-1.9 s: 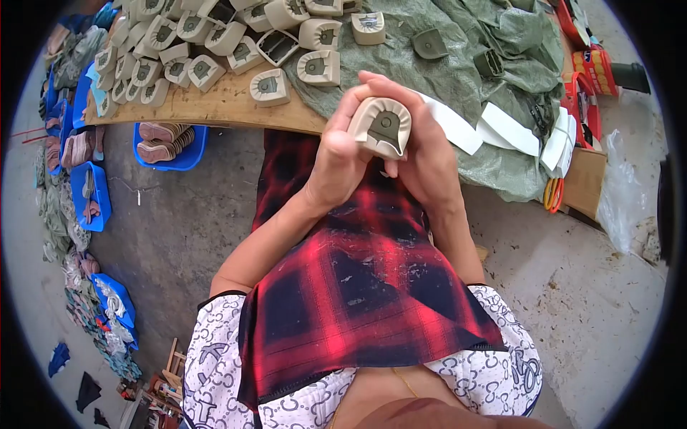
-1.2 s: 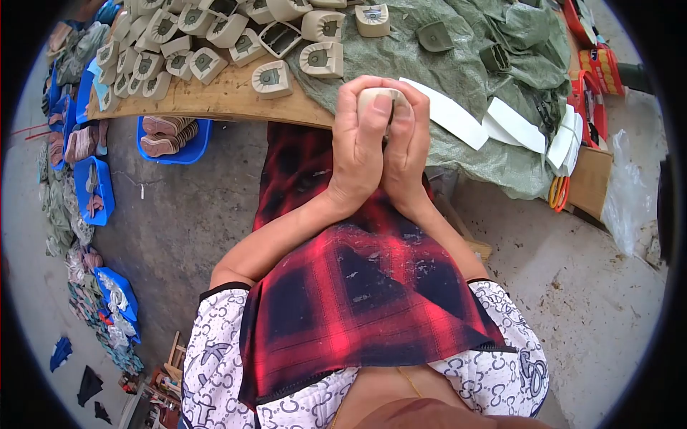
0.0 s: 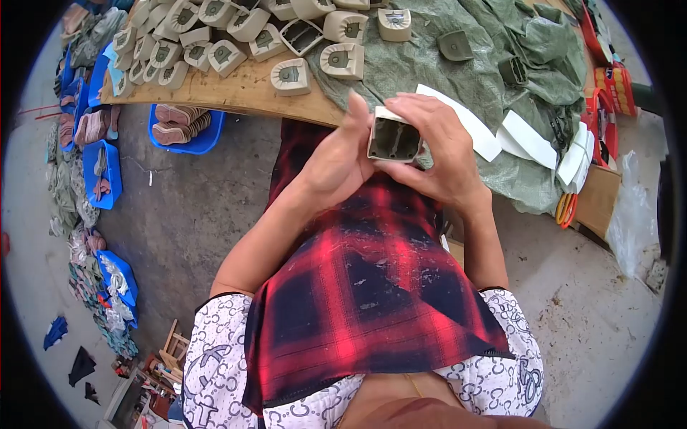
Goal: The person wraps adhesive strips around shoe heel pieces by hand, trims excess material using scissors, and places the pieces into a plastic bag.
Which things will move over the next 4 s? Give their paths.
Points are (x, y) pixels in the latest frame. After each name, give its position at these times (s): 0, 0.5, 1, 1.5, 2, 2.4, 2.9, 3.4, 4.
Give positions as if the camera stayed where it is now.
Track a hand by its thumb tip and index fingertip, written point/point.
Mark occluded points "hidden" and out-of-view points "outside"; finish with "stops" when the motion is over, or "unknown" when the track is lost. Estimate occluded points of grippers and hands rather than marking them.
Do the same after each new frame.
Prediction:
beige wrapped shoe heel: (394, 136) (396, 162) (392, 154) (402, 121) (386, 108) (372, 110) (388, 154) (380, 150) (387, 125)
left hand: (350, 92)/(411, 109) (406, 162)/(412, 162) (375, 117)/(410, 146) (366, 94)/(417, 118) (350, 107)/(392, 95) (326, 96)/(390, 103) (349, 108)/(402, 127) (372, 140)/(395, 131) (340, 95)/(391, 95)
right hand: (388, 160)/(397, 105) (402, 156)/(378, 129) (394, 124)/(364, 116) (432, 87)/(388, 84) (382, 102)/(378, 81) (413, 95)/(379, 76) (373, 182)/(384, 109) (360, 174)/(380, 111) (371, 140)/(386, 89)

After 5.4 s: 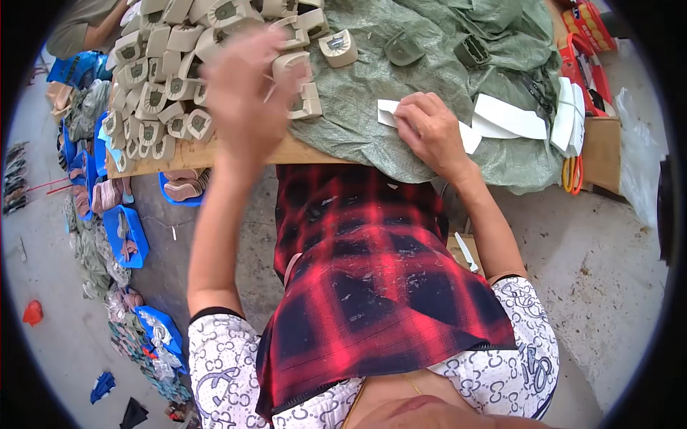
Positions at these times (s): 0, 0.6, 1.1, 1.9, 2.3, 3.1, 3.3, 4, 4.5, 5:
olive plastic shoe heel: (404, 49) (377, 87) (348, 131) (341, 183) (344, 186) (329, 137) (338, 149) (347, 147) (346, 168) (349, 158)
beige and white adhesive strip: (429, 121) (609, 171) (427, 158) (371, 193) (377, 196) (341, 127) (353, 117) (386, 176) (365, 137) (379, 143)
left hand: (306, 67)/(284, 42) (434, 76)/(404, 45) (307, 135)/(334, 104) (336, 207)/(349, 173) (346, 203)/(351, 175) (320, 156)/(304, 104) (339, 190)/(298, 102) (356, 169)/(318, 118) (355, 172)/(330, 148) (341, 167)/(326, 148)
right hand: (401, 120)/(405, 113) (635, 182)/(629, 160) (440, 139)/(427, 126) (357, 178)/(359, 175) (363, 181)/(366, 179) (357, 164)/(345, 127) (380, 132)/(344, 133) (372, 154)/(361, 126) (374, 141)/(354, 140) (392, 153)/(379, 139)

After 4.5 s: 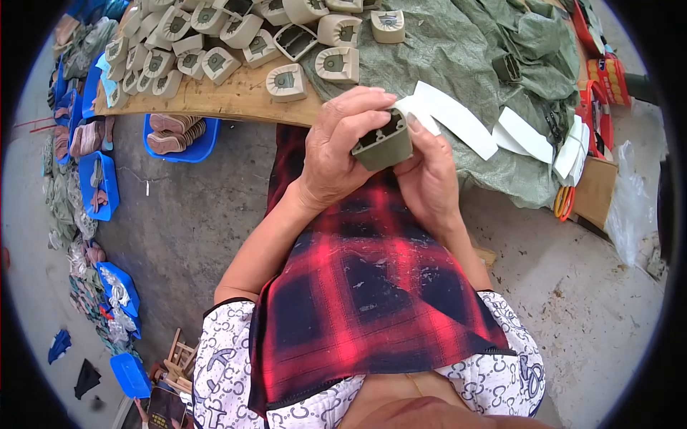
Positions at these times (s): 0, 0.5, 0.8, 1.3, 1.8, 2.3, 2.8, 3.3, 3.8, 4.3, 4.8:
olive plastic shoe heel: (383, 140) (380, 133) (387, 122) (388, 139) (374, 155) (384, 140) (381, 147) (384, 146) (391, 117) (410, 169) (409, 183)
beige and white adhesive strip: (413, 114) (419, 125) (403, 130) (396, 149) (389, 134) (392, 137) (378, 146) (384, 146) (385, 112) (404, 169) (403, 183)
left hand: (394, 146)/(384, 113) (371, 140)/(366, 115) (382, 134)/(376, 108) (391, 144)/(381, 110) (394, 157)/(375, 128) (388, 139)/(381, 117) (389, 168)/(396, 135) (391, 166)/(394, 133) (384, 130)/(390, 107) (392, 152)/(414, 130) (422, 192)/(416, 194)
right hand: (423, 120)/(404, 113) (437, 137)/(424, 120) (407, 145)/(405, 122) (432, 120)/(408, 108) (429, 128)/(412, 122) (418, 134)/(404, 131) (413, 143)/(408, 142) (401, 138)/(402, 133) (377, 154)/(400, 95) (391, 201)/(393, 134) (390, 229)/(385, 152)

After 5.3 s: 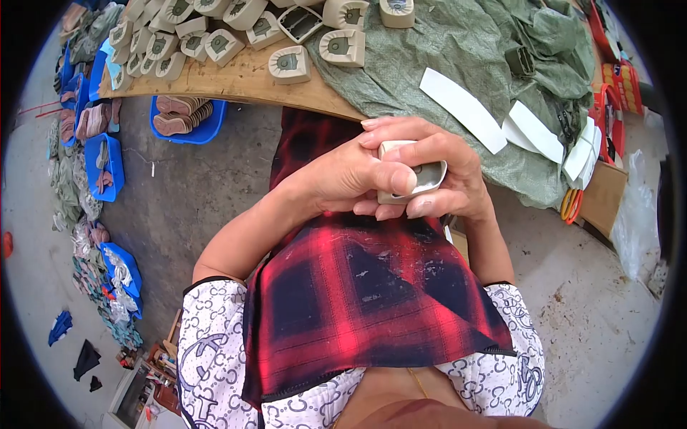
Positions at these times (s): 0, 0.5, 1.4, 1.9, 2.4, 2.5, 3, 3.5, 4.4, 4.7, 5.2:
olive plastic shoe heel: (412, 172) (413, 157) (419, 125) (405, 109) (409, 126) (408, 114) (399, 93) (383, 92) (393, 123) (382, 134) (377, 157)
beige and white adhesive strip: (406, 169) (406, 153) (416, 115) (398, 105) (409, 130) (408, 120) (401, 95) (385, 94) (390, 115) (382, 134) (375, 152)
left hand: (416, 182)/(420, 178) (413, 180)/(442, 148) (438, 177)/(456, 127) (431, 136)/(425, 82) (394, 78)/(426, 108) (386, 69)/(425, 103) (380, 65)/(405, 72) (360, 72)/(386, 70) (337, 76)/(411, 90) (349, 102)/(404, 120) (392, 159)/(401, 153)
right hand: (410, 221)/(391, 151) (407, 218)/(402, 121) (438, 178)/(409, 107) (438, 89)/(403, 77) (421, 98)/(390, 81) (428, 92)/(392, 72) (423, 76)/(386, 66) (413, 89)/(383, 67) (386, 143)/(398, 84) (376, 153)/(389, 100) (386, 131)/(363, 128)

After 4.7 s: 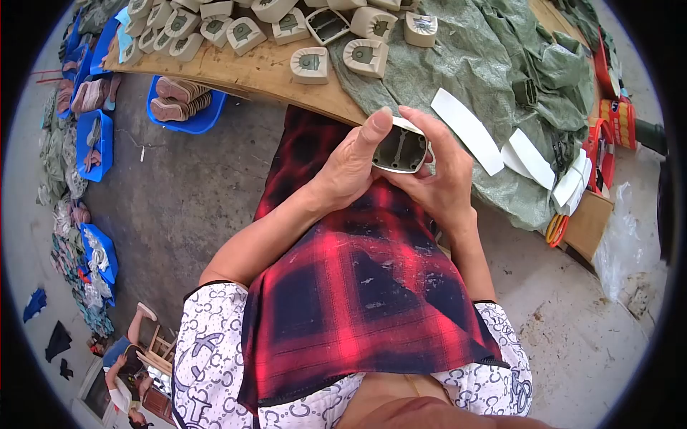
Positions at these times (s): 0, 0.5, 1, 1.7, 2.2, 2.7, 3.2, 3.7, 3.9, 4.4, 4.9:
olive plastic shoe heel: (399, 146) (393, 166) (398, 141) (399, 105) (392, 98) (392, 152) (382, 156) (246, 74) (236, 15) hidden hidden
beige and white adhesive strip: (399, 146) (391, 162) (398, 141) (399, 105) (392, 98) (392, 152) (382, 156) (246, 74) (239, 12) hidden hidden
left hand: (377, 111)/(421, 135) (409, 170)/(413, 166) (372, 96)/(413, 135) (361, 77)/(415, 103) (344, 79)/(404, 83) (339, 94)/(410, 142) (374, 155)/(390, 138) (266, 82)/(237, 58) (267, 23)/outside outside (437, 149)/(443, 140)
right hand: (388, 163)/(410, 114) (407, 143)/(383, 137) (408, 113)/(379, 108) (430, 81)/(392, 79) (387, 113)/(402, 79) (370, 186)/(391, 114) (359, 184)/(381, 121) (362, 154)/(359, 129) (446, 131)/(438, 119) (452, 124)/(462, 110) (458, 124)/(465, 119)

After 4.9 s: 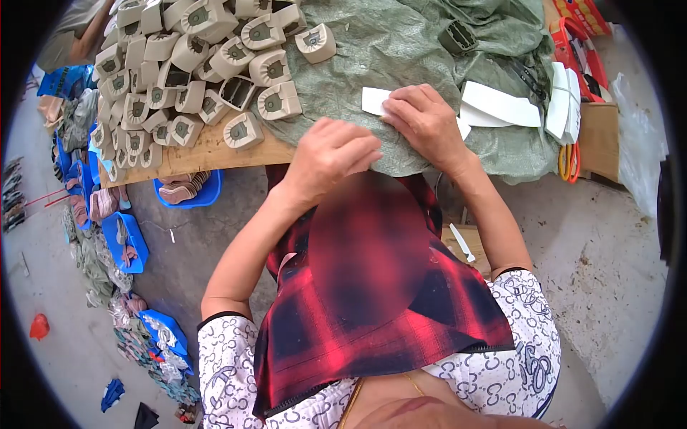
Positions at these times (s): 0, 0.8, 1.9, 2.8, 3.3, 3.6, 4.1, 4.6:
olive plastic shoe heel: (457, 39) (457, 39) (317, 139) (297, 151) (305, 158) (302, 137) (310, 157) (311, 160)
beige and white adhesive strip: (414, 108) (509, 85) (415, 147) (344, 173) (333, 180) (337, 150) (335, 110) (370, 115)
left hand: (374, 155)/(374, 144) (396, 144)/(395, 118) (334, 165)/(289, 98) (319, 177)/(280, 130) (317, 186)/(290, 131) (271, 154)/(283, 114) (305, 193)/(287, 111) (310, 182)/(286, 129)
right hand: (391, 115)/(395, 107) (546, 94)/(536, 74) (412, 123)/(402, 115) (315, 156)/(316, 154) (313, 181)/(309, 140) (325, 142)/(293, 110) (337, 102)/(311, 106) (353, 121)/(336, 121)

